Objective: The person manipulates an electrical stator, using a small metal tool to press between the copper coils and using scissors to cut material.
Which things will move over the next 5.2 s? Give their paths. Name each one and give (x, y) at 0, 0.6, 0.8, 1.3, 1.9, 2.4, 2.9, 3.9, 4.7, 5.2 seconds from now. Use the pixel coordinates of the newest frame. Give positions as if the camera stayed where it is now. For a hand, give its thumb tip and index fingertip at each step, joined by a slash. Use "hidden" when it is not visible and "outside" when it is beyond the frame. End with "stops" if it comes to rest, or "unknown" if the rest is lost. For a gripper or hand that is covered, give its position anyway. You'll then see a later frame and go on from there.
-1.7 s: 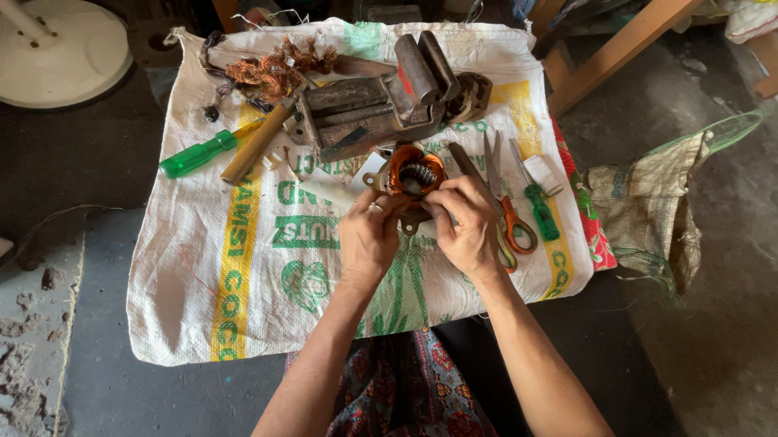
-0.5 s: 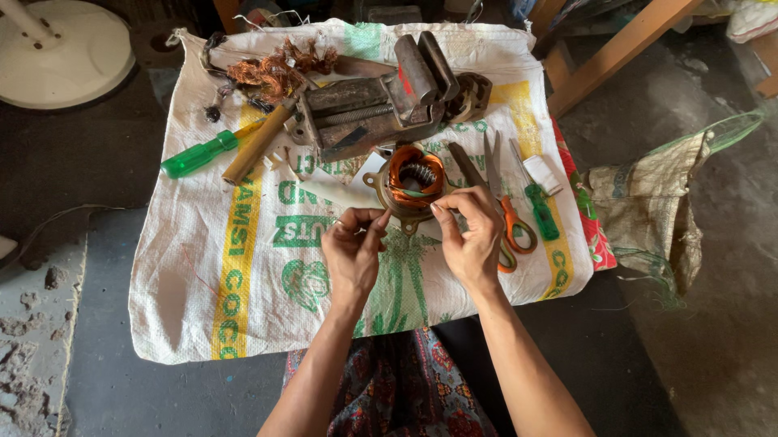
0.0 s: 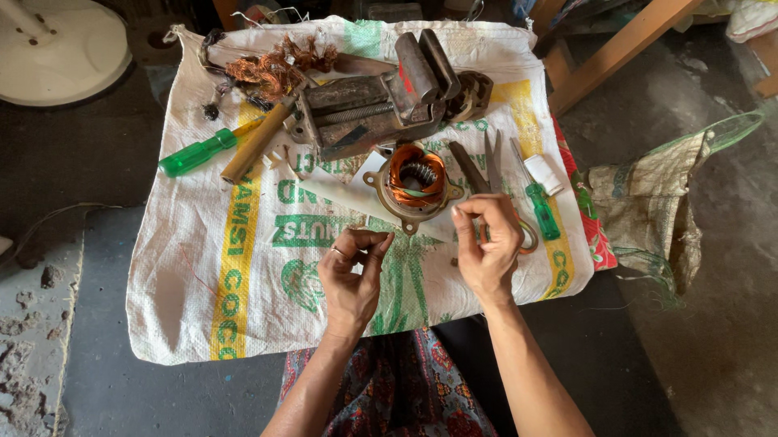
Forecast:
flat dark metal blade tool: (469, 171) (469, 171) (469, 171) (469, 171) (469, 171) (477, 177) (519, 182) (437, 197) (425, 214) (415, 213)
left hand: (387, 241)/(384, 242) (379, 224)/(371, 194) (411, 229)/(366, 177) (418, 217)/(334, 164) (396, 209)/(393, 208) (408, 215)/(400, 199) (325, 229)/(369, 202) (391, 204)/(390, 195) (420, 186)/(421, 159) (368, 196)/(371, 169)
right hand: (456, 210)/(461, 211) (426, 203)/(431, 202) (429, 204)/(433, 204) (435, 207)/(440, 205) (501, 187)/(510, 179) (483, 182)/(494, 173) (498, 168)/(508, 165) (435, 209)/(443, 188) (417, 220)/(413, 200) (418, 213)/(414, 198)

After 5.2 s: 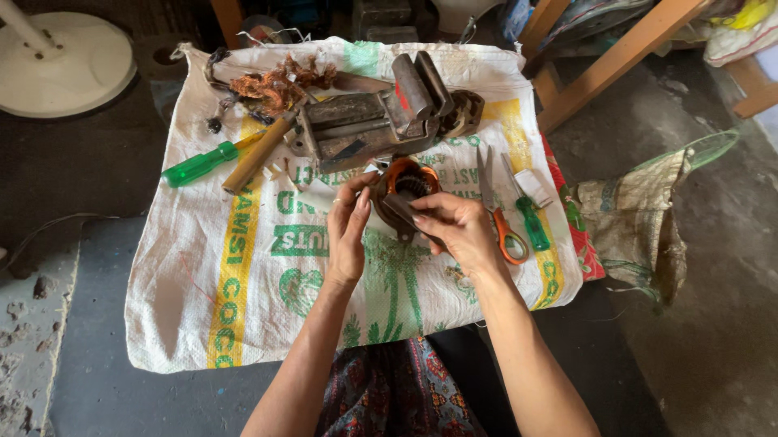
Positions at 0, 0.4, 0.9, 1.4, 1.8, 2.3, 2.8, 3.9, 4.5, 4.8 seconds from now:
flat dark metal blade tool: (413, 218) (415, 215) (414, 213) (409, 220) (410, 207) (418, 205) (413, 222) (469, 173) (420, 194) (423, 190)
left hand: (368, 203)/(371, 178) (408, 220)/(391, 187) (410, 213)/(405, 195) (414, 209)/(406, 203) (408, 210)/(403, 199) (412, 212)/(406, 204) (413, 211)/(403, 197) (414, 210)/(406, 204) stops
right hand: (416, 220)/(412, 206) (418, 216)/(415, 202) (420, 215)/(416, 202) (409, 227)/(416, 203) (411, 215)/(411, 196) (423, 211)/(423, 193) (419, 228)/(425, 199) (456, 190)/(468, 164) (410, 202)/(422, 179) (413, 197)/(420, 176)

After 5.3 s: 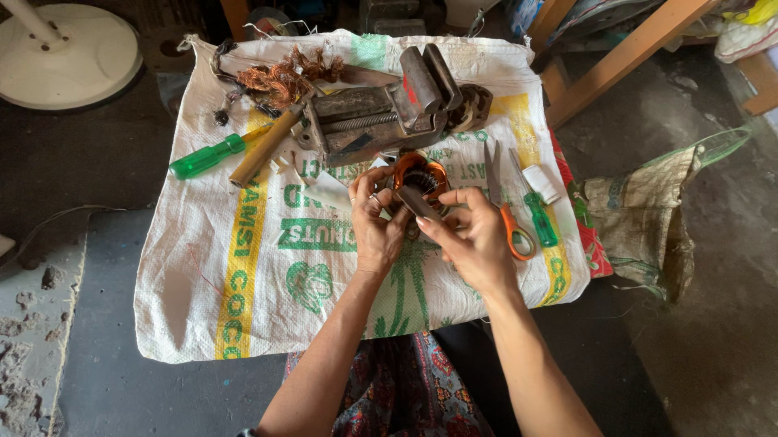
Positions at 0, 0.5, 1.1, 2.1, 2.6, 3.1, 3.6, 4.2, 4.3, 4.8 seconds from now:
flat dark metal blade tool: (427, 214) (420, 201) (436, 183) (423, 196) (428, 197) (447, 177) (422, 200) (434, 185) (445, 177) (456, 182)
right hand: (424, 218)/(442, 198) (415, 208)/(420, 200) (436, 192)/(439, 185) (422, 206)/(424, 195) (427, 205)/(429, 196) (450, 188)/(453, 178) (420, 210)/(429, 193) (434, 198)/(438, 188) (447, 187)/(451, 178) (431, 199)/(451, 169)

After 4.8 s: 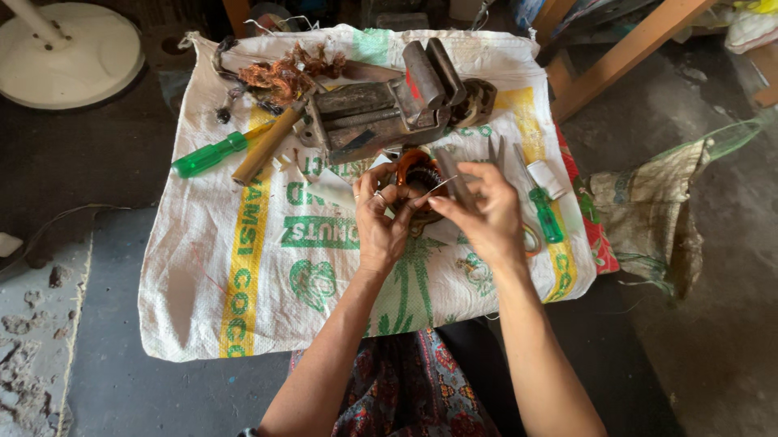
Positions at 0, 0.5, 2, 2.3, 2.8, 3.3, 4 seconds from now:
flat dark metal blade tool: (458, 182) (434, 185) (442, 179) (480, 164) (446, 181) (433, 185) (472, 154)
right hand: (433, 199)/(453, 169) (423, 190)/(432, 175) (432, 184)/(441, 179) (463, 180)/(476, 164) (444, 195)/(443, 160) (418, 191)/(425, 157) (461, 171)/(470, 138)

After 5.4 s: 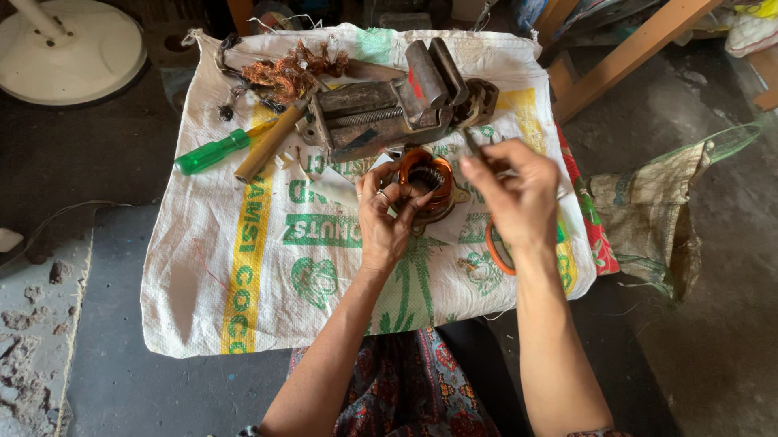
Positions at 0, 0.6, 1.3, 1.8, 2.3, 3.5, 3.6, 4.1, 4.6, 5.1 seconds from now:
flat dark metal blade tool: (479, 157) (441, 204) (445, 185) (441, 202) (434, 194) (432, 197) (433, 192) (495, 156) (438, 181) (449, 171)
right hand: (468, 163)/(471, 164) (433, 218)/(433, 191) (440, 196)/(440, 180) (439, 213)/(444, 183) (425, 198)/(428, 191) (427, 202)/(434, 187) (427, 198)/(432, 189) (487, 162)/(491, 161) (426, 189)/(433, 173) (442, 178)/(445, 169)

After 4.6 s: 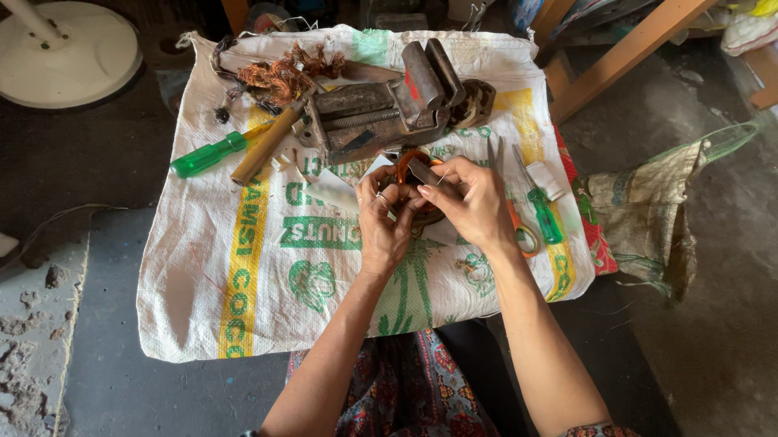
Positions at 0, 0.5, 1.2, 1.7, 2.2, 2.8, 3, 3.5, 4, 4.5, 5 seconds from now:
flat dark metal blade tool: (435, 182) (446, 172) (436, 185) (456, 177) (479, 181) (465, 195) (469, 196) (462, 216) (446, 211) (445, 208) (452, 202)
left hand: (422, 200)/(415, 194) (426, 200)/(416, 197) (424, 202)/(415, 194) (425, 200)/(415, 195) (421, 209)/(402, 194) (427, 213)/(428, 204) (425, 217)/(428, 207) (423, 223)/(426, 217) (418, 236)/(414, 230) (421, 222)/(418, 205) (428, 210)/(426, 199)
right hand: (424, 191)/(430, 174) (439, 179)/(442, 170) (423, 195)/(433, 184) (445, 175)/(450, 176) (477, 189)/(478, 184) (465, 199)/(465, 199) (469, 203)/(471, 192) (461, 220)/(466, 209) (435, 221)/(444, 198) (429, 209)/(449, 204) (434, 204)/(454, 199)

